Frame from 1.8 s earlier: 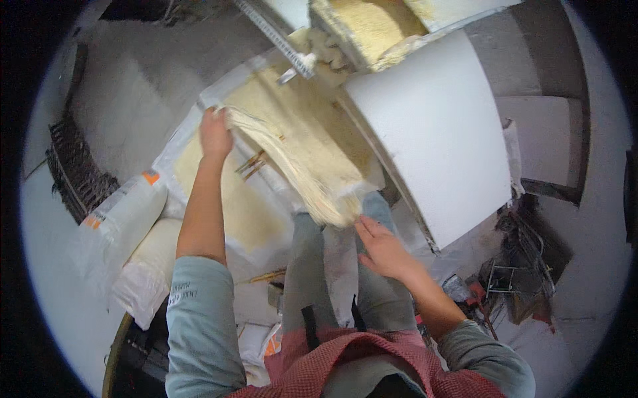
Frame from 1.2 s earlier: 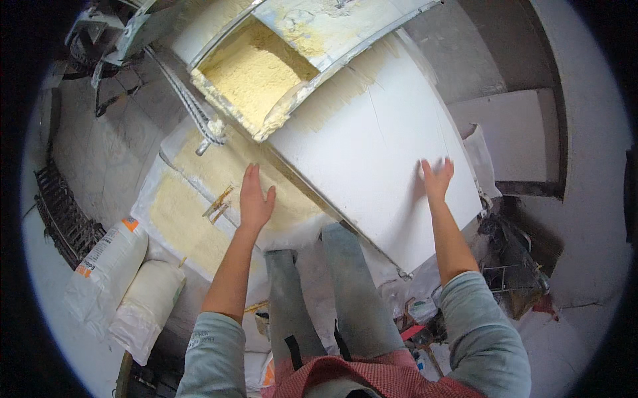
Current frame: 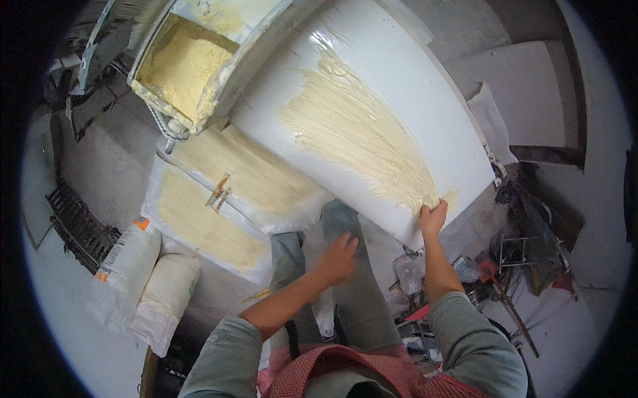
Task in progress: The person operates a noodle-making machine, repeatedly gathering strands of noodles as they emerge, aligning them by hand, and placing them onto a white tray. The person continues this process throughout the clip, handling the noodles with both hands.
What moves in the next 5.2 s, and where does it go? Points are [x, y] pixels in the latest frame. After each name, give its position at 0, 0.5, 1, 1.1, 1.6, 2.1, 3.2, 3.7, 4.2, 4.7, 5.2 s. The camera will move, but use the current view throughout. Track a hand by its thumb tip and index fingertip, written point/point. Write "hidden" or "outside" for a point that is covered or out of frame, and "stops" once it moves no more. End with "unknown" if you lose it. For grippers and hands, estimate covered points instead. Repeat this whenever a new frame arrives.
bundle of pale noodles: [361, 134] [334, 244] [250, 275] [235, 241] hidden hidden hidden hidden hidden hidden hidden
bundle of pale noodles: hidden hidden hidden hidden hidden hidden hidden [355, 104] [355, 104] [355, 104] [341, 199]
left hand: [353, 263]/[353, 239] [342, 246]/[352, 216] [205, 208]/[208, 201] [181, 186]/[180, 173] [266, 275]/[258, 269] [301, 300]/[297, 296] [302, 289]/[293, 284] [316, 280]/[311, 274] [359, 190]/[340, 161] [379, 234]/[383, 210] [376, 216]/[383, 197]
right hand: [427, 207]/[438, 200] [352, 333]/[338, 308] [280, 372]/[266, 345] [283, 323]/[273, 294] [334, 256]/[326, 241] [299, 269]/[300, 264] [221, 212]/[223, 205] [278, 228]/[269, 219] [389, 94]/[426, 74] [425, 180]/[433, 170] [383, 285]/[372, 256]

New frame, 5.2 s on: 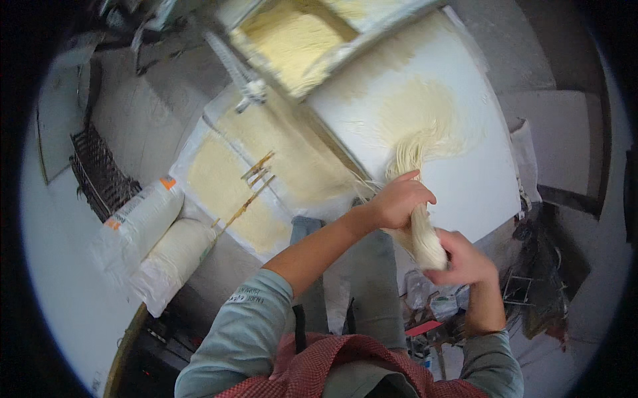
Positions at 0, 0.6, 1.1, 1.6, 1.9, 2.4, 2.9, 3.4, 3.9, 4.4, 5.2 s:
bundle of pale noodles: [415, 189] [273, 220] hidden hidden hidden hidden hidden hidden hidden hidden hidden
bundle of pale noodles: [389, 58] [389, 58] [389, 58] [394, 117] [414, 131] [337, 267] [225, 271] hidden hidden hidden hidden
bundle of pale noodles: hidden hidden hidden hidden hidden hidden hidden [394, 70] [389, 87] [395, 122] [360, 239]
left hand: [423, 216]/[433, 201] [253, 158]/[257, 150] [347, 156]/[330, 127] [411, 203]/[414, 190] [383, 250]/[391, 231] [400, 239]/[418, 209] [260, 192]/[263, 181] [279, 172]/[271, 152] [361, 104]/[329, 84] [406, 227]/[415, 203] [362, 219]/[372, 199]
right hand: [425, 275]/[420, 248] [319, 296]/[314, 261] [442, 80]/[473, 64] [412, 158]/[411, 145] [457, 205]/[468, 197] [400, 308]/[389, 278] [308, 332]/[296, 301] [400, 231]/[404, 217] [406, 39]/[435, 19] [437, 170]/[441, 158] [346, 335]/[338, 310]

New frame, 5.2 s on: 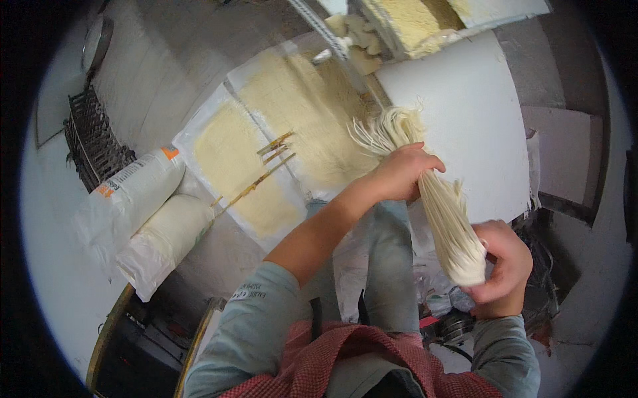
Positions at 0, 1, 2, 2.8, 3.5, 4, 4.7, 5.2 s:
bundle of pale noodles: hidden hidden [432, 100] [458, 184] [298, 161] hidden hidden hidden
bundle of pale noodles: hidden hidden hidden hidden hidden hidden [439, 67] [435, 94]
left hand: [427, 190]/[439, 171] [349, 136]/[342, 115] [442, 179]/[446, 157] [450, 190]/[468, 157] [239, 115]/[232, 95] [343, 140]/[339, 119] [408, 81]/[376, 63] [447, 167]/[454, 143]
right hand: [460, 289]/[455, 262] [443, 220]/[445, 208] [446, 131]/[448, 122] [481, 259]/[473, 235] [372, 251]/[373, 221] [464, 137]/[477, 130] [470, 35]/[490, 26] [451, 122]/[454, 110]

